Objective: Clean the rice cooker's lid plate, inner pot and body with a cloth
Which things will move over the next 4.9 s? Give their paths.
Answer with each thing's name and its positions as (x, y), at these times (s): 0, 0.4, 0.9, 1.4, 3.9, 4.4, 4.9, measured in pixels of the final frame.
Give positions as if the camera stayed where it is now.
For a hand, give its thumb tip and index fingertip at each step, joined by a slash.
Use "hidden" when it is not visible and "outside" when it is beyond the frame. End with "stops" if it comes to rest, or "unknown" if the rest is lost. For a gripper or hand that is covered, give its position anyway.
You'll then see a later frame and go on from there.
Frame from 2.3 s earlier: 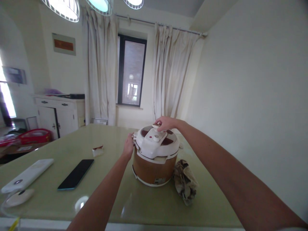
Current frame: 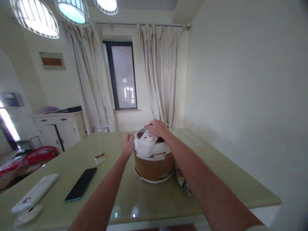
brown rice cooker body: (154, 164) (154, 164) (154, 164) (154, 164) (189, 147) (186, 144) (186, 144)
white cooker lid with metal plate: (154, 141) (154, 141) (153, 141) (154, 139) (188, 130) (185, 128) (185, 128)
beige patterned cloth: (183, 182) (183, 182) (183, 182) (183, 182) (213, 145) (212, 154) (210, 162)
left hand: (133, 135)/(133, 137) (133, 134)/(133, 137) (125, 133)/(134, 138) (128, 133)/(133, 136) (187, 154)/(168, 138) (172, 156)/(170, 155) (168, 163)/(168, 174)
right hand: (144, 126)/(150, 127) (144, 125)/(150, 126) (143, 127)/(148, 127) (151, 122)/(150, 122) (211, 142)/(209, 144) unknown

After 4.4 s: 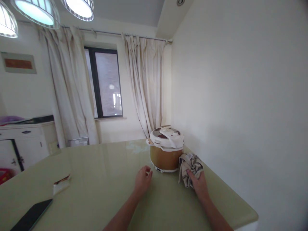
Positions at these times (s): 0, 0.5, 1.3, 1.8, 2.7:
brown rice cooker body: (167, 156) (167, 156) (167, 156) (168, 155) (136, 182)
white cooker lid with metal plate: (167, 137) (167, 137) (167, 137) (167, 138) (137, 154)
beige patterned cloth: (192, 166) (191, 175) (192, 181) stops
left hand: (152, 171)/(150, 170) (146, 182)/(146, 195) (145, 173)/(147, 169) (146, 141)/(149, 139) (104, 161)/(109, 157)

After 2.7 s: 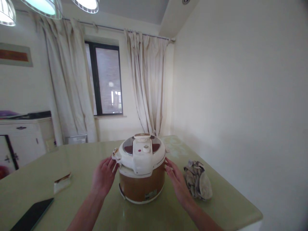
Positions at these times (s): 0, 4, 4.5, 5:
brown rice cooker body: (141, 181) (122, 166) stops
white cooker lid with metal plate: (141, 153) (166, 185) (162, 185) (168, 185)
left hand: (109, 159)/(113, 155) (125, 163)/(120, 155) (158, 216)/(164, 210) (162, 215)/(170, 214)
right hand: (168, 166)/(164, 160) (174, 177)/(165, 175) unknown

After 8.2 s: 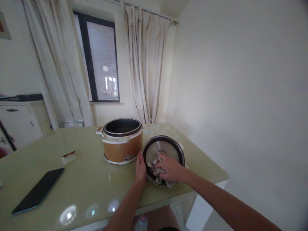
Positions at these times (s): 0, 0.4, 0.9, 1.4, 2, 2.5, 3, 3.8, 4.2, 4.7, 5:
beige patterned cloth: (161, 169) (160, 158) (166, 167) (153, 164) (161, 157) (161, 172) (161, 145) (153, 160) (154, 169) (157, 175) (168, 174)
right hand: (159, 174)/(156, 169) (155, 150)/(154, 146) (164, 166)/(163, 164) (147, 164)/(146, 161) (156, 145)/(156, 143) (157, 173)/(154, 165) (156, 146)/(156, 133) (152, 169)/(148, 155) (155, 171)/(148, 167) (156, 174)/(149, 173) (168, 179)/(165, 183)

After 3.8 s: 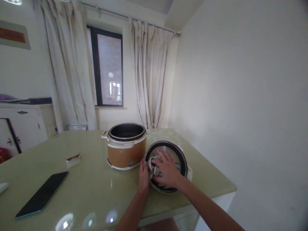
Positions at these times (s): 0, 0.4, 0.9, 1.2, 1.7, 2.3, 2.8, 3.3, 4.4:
beige patterned cloth: (158, 166) (158, 176) (161, 183) (173, 182) (178, 170) (168, 160) (162, 182) (172, 159) (168, 166)
right hand: (156, 177)/(152, 161) (158, 179)/(152, 174) (160, 181)/(152, 181) (172, 188)/(169, 192) (177, 186)/(175, 188) (156, 151)/(153, 151) (158, 192)/(155, 183) (167, 151)/(163, 149) (179, 148)/(175, 145)

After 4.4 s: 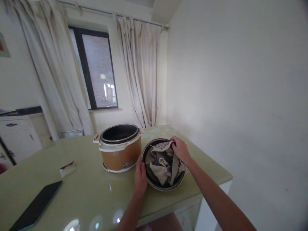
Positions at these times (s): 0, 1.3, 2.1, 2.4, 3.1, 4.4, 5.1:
white cooker lid with metal plate: (163, 164) (162, 164) (156, 165) stops
beige patterned cloth: (165, 163) (166, 172) (159, 153) (170, 159) (163, 176) (159, 149) (148, 162)
left hand: (142, 163)/(142, 155) (150, 176)/(157, 166) (153, 154)/(157, 142) (169, 156)/(170, 148) (162, 180)/(161, 167) (153, 152)/(155, 141) (149, 159)/(152, 162)
right hand: (174, 144)/(170, 142) (179, 155)/(176, 153) (174, 161)/(172, 155) (172, 165)/(171, 159) (173, 162)/(174, 153) (174, 165)/(174, 154) (171, 166)/(174, 154)

